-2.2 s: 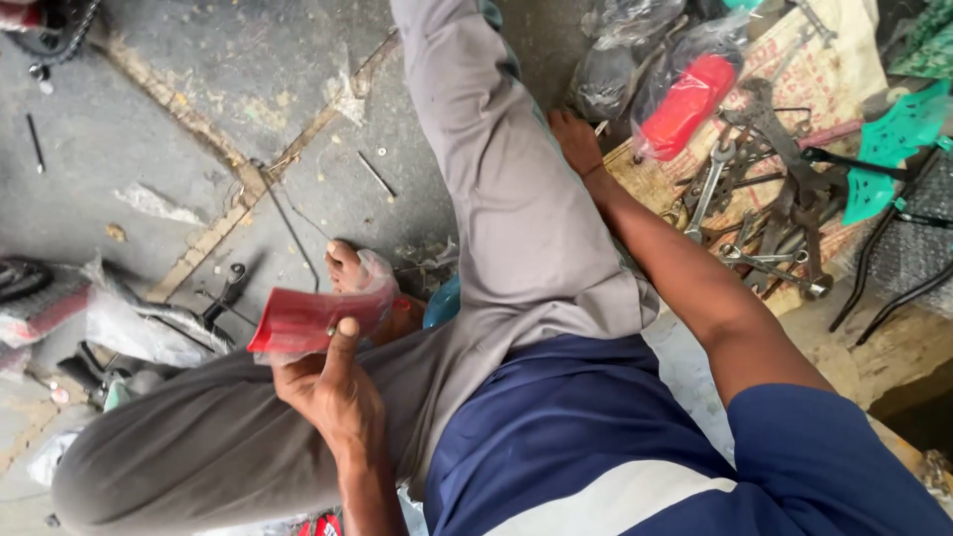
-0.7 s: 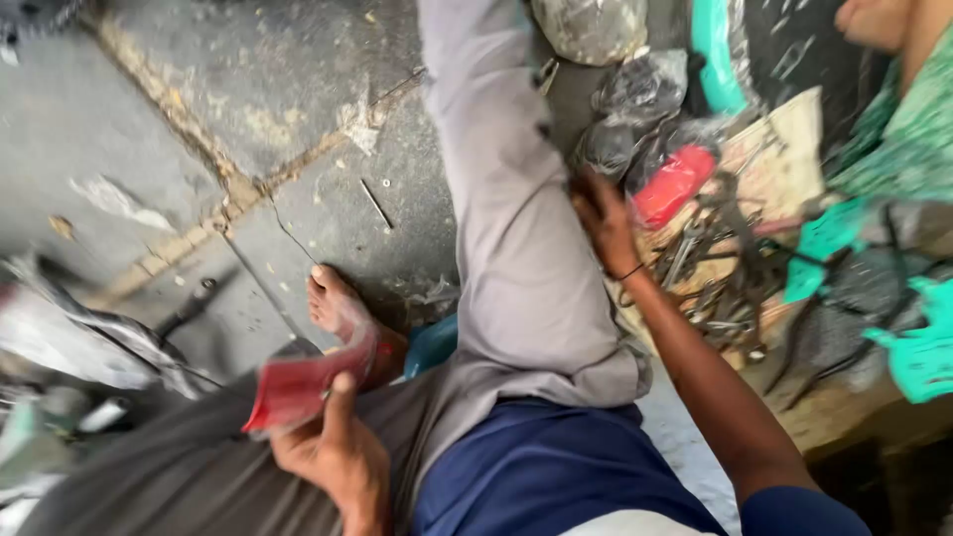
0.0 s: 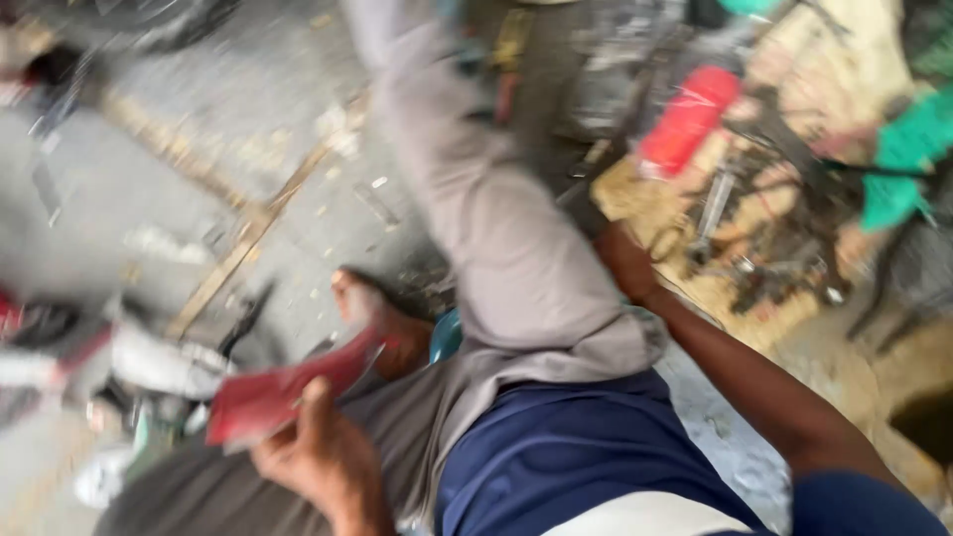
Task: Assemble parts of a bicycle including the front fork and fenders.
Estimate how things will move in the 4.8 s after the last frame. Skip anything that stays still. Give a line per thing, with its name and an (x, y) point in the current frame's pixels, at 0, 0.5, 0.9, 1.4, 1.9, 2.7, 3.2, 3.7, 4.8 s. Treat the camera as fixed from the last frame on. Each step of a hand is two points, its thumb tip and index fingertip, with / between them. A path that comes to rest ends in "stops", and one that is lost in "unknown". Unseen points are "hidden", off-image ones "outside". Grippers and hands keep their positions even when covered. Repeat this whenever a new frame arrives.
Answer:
red plastic-wrapped fender with wire stays: (298, 384) (335, 343) (337, 338) (339, 348) (344, 352) (345, 356) (351, 354) (347, 351) (345, 341)
red-handled screwdriver: (548, 313) (430, 387) (407, 383) (425, 400) (432, 405) (415, 421) (406, 429) (394, 437) (335, 430)
left hand: (317, 383)/(285, 381) (372, 342)/(321, 332) (381, 335)/(367, 345) (375, 345)/(362, 354) (378, 348)/(365, 352) stops
right hand: (600, 252)/(602, 233) (451, 407)/(435, 377) (440, 402)/(426, 374) (446, 392)/(447, 371) (460, 398)/(470, 395) (450, 404)/(457, 404) (451, 425)/(454, 395) (447, 401)/(457, 399) (417, 418)/(423, 392)

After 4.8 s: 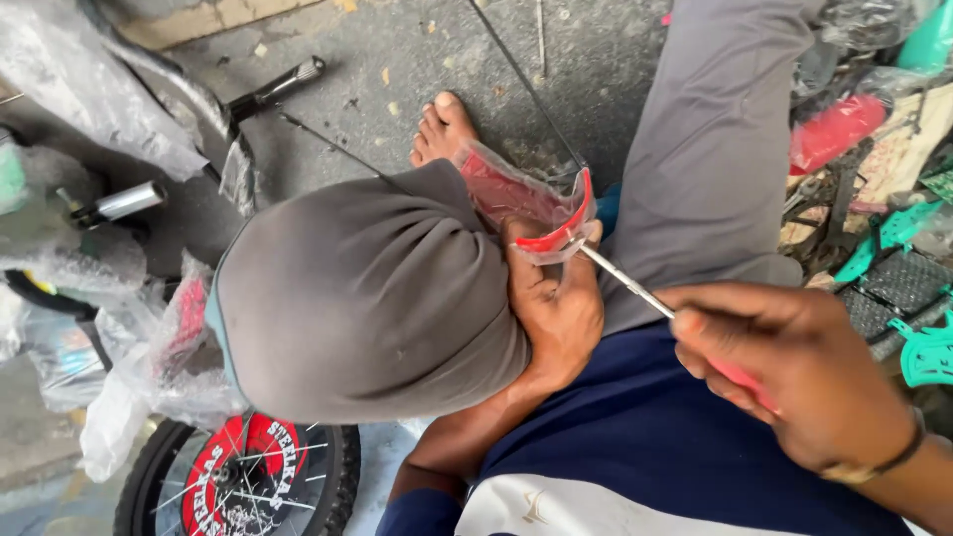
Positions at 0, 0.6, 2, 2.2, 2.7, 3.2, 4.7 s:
red plastic-wrapped fender with wire stays: (529, 205) (535, 212) (537, 212) (535, 213) (589, 338) (239, 367) (353, 374)
red-handled screwdriver: (677, 320) (660, 304) (653, 304) (654, 308) (817, 276) outside outside
left hand: (591, 236)/(566, 239) (592, 231)/(573, 234) (596, 240)/(575, 220) (595, 244)/(565, 216) (609, 334)/(580, 307) (296, 382)/(243, 370) outside
right hand: (684, 331)/(670, 301) (673, 344)/(678, 306) (674, 352)/(665, 307) (665, 353)/(666, 307) (830, 288)/(822, 262) (831, 91)/(861, 82) (561, 51)/(562, 35)

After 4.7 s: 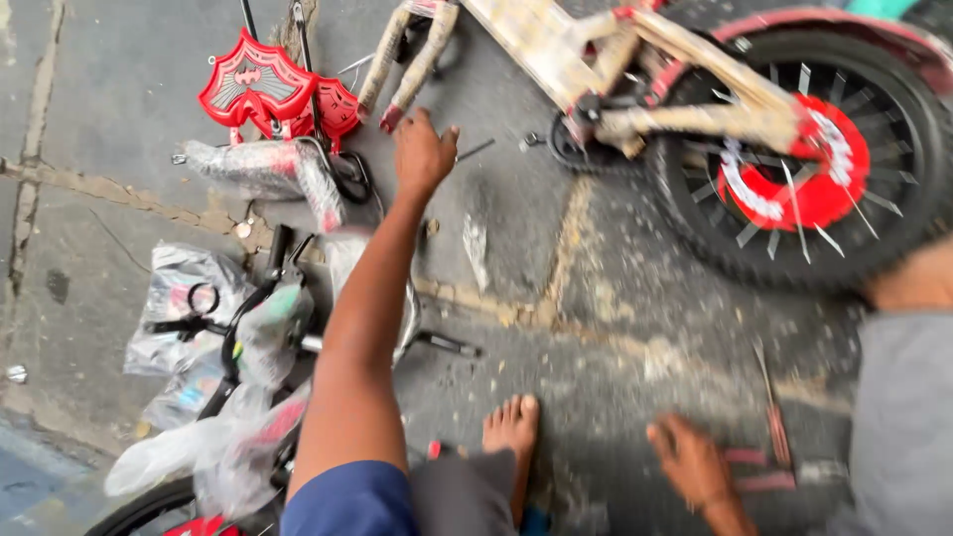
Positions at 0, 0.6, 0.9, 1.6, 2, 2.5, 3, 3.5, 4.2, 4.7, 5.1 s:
red cardboard-wrapped bicycle frame with fork and rear wheel: (573, 67) (602, 104) (541, 145) (610, 156) (774, 116) (654, 154) (683, 182) (665, 195) (594, 258) (662, 198) (672, 186)
black brake caliper with cable: hidden hidden hidden hidden (531, 288) (496, 288) hidden hidden (592, 325) stops
left hand: (456, 128)/(423, 111) (406, 112)/(384, 112) (399, 227)/(374, 247) (432, 275)/(449, 270) (564, 324)/(525, 305) (541, 324)/(496, 281) (537, 306)/(525, 291) (544, 305)/(531, 296) (550, 313)/(540, 306) (551, 313)/(537, 303) (561, 320)/(548, 299)
right hand: (650, 431)/(659, 420) (709, 390)/(712, 379) (630, 117)/(644, 122) (562, 132)/(589, 124) (743, 120)/(731, 107) (617, 162)/(602, 123) (602, 186)/(628, 163) (634, 246)/(655, 223) (676, 373)/(659, 392) (644, 355)/(631, 360) (621, 358)/(634, 371)

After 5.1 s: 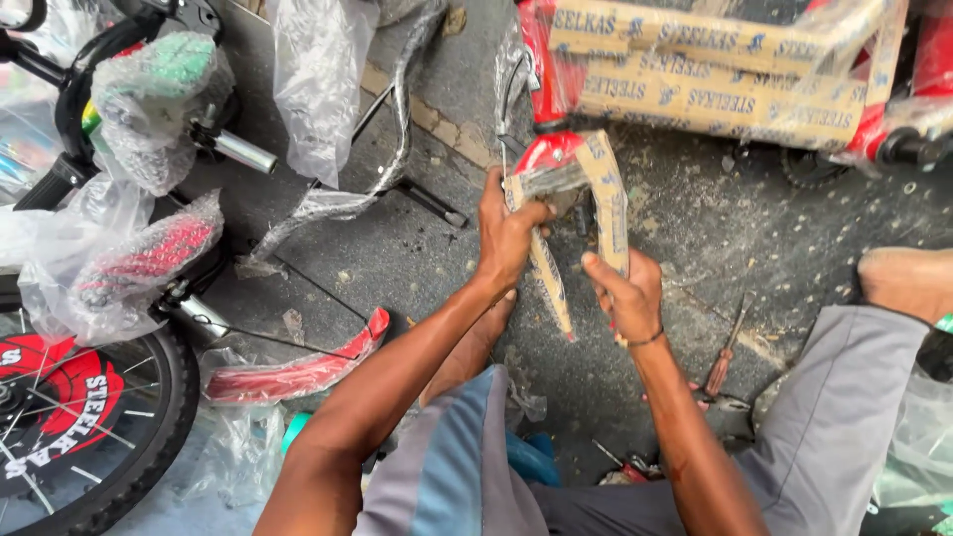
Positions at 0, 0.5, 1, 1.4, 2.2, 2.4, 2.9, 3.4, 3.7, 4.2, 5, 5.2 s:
red cardboard-wrapped bicycle frame with fork and rear wheel: (692, 77) (695, 74) (692, 79) (697, 80) (696, 72) (693, 87) (707, 96) (689, 101) (580, 98) (630, 122) outside outside
pink-handled pliers: (712, 400) (712, 400) (712, 400) (712, 400) (712, 400) (712, 400) (712, 400) (712, 400) (712, 400) (675, 372) outside outside
black brake caliper with cable: (569, 211) (578, 211) (575, 210) (577, 210) (586, 207) (580, 216) (534, 165) (516, 175) (493, 162) (568, 166) outside outside
left hand: (545, 203)/(531, 175) (507, 167)/(534, 179) (488, 159)/(535, 190) (490, 160)/(535, 181) (501, 154)/(552, 182) (497, 163)/(543, 170) (523, 172)/(545, 186) (509, 179)/(520, 178) (515, 176)/(531, 171) (611, 209)/(593, 171) outside outside
right hand: (589, 256)/(593, 270) (660, 253)/(605, 269) (665, 250)/(603, 263) (665, 248)/(601, 264) (652, 246)/(612, 265) (651, 246)/(609, 266) (608, 252)/(619, 254) (599, 233)/(611, 218) (650, 273)/(658, 269) (672, 368)/(669, 369) outside/(744, 511) (713, 521)/(703, 491)

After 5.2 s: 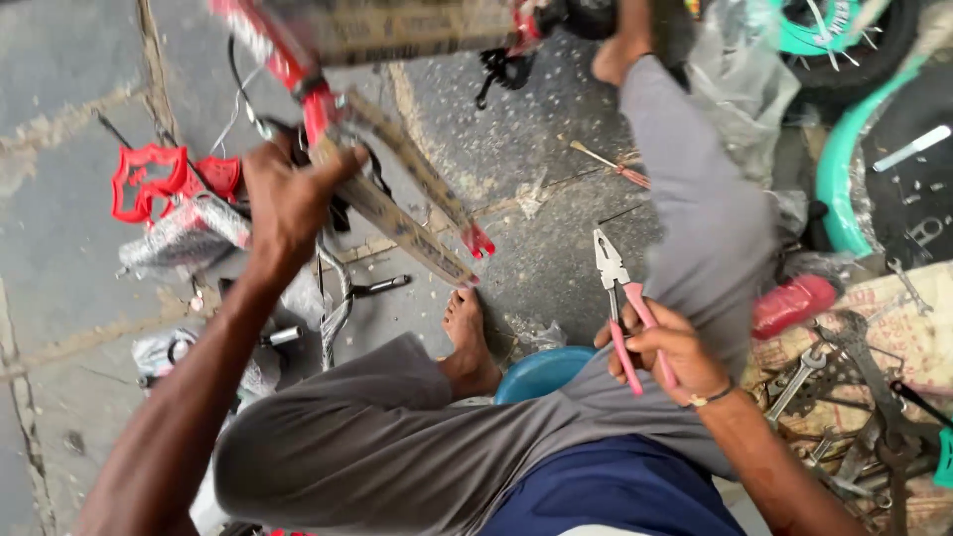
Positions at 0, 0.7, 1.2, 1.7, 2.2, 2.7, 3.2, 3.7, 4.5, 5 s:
red cardboard-wrapped bicycle frame with fork and rear wheel: (395, 27) (465, 150) (440, 207) (441, 244) (392, 231) (388, 235) (396, 240) (404, 239) (418, 232) (418, 228)
pink-handled pliers: (625, 305) (545, 286) (475, 325) (473, 347) (505, 281) (490, 260) (498, 265) (496, 275) (508, 273) (521, 228)
black brake caliper with cable: (310, 156) (422, 253) (455, 260) (461, 281) (430, 301) (435, 299) (433, 304) (440, 307) (444, 303) (443, 296)
left hand: (351, 154)/(328, 135) (454, 267)/(410, 223) (485, 278)/(441, 240) (495, 294)/(449, 255) (468, 281)/(443, 271) (472, 282)/(445, 266) (471, 285)/(443, 271) (469, 287)/(440, 268) (472, 281)/(437, 263) (473, 279)/(440, 263)
right hand: (637, 333)/(624, 320) (555, 325)/(556, 314) (513, 332)/(513, 325) (512, 340)/(520, 337) (536, 302)/(529, 296) (541, 291)/(555, 288) (546, 281)/(564, 268) (532, 298)/(545, 304) (530, 291)/(545, 305) (553, 239)/(543, 238)

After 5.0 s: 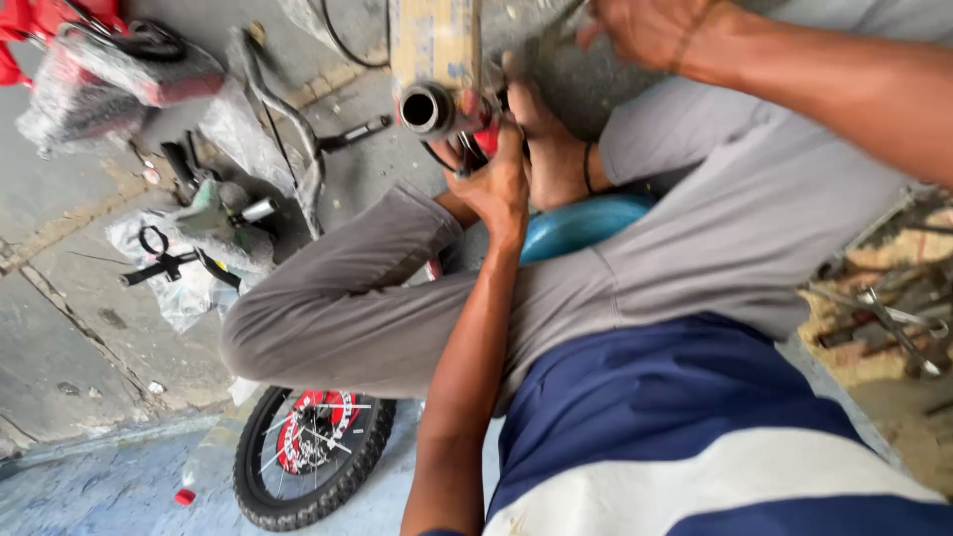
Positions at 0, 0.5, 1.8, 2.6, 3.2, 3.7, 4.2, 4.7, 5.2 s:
red cardboard-wrapped bicycle frame with fork and rear wheel: (435, 45) (474, 19) (438, 94) stops
pink-handled pliers: (584, 27) hidden (619, 185) stops
black brake caliper with cable: (468, 153) (480, 139) (495, 155) (496, 154) (495, 155) (466, 170) (466, 201) (472, 202) (478, 198)
small metal nut: hidden hidden hidden hidden hidden (543, 150) (525, 152) (505, 154) hidden
left hand: (506, 122)/(456, 104) (528, 119)/(465, 93) (483, 108)/(493, 111) (482, 113)/(494, 123) (478, 115)/(491, 119) (445, 134)/(467, 131) (449, 161)/(475, 141) (453, 163)/(482, 137) (465, 162)/(487, 141)
right hand: (608, 42)/(592, 43) (523, 82)/(538, 73) (533, 98)/(527, 100) (533, 98)/(531, 104) (562, 78)/(557, 69) (549, 155)/(542, 142) (530, 157)/(527, 139) (512, 153)/(507, 138) (519, 147)/(518, 160)

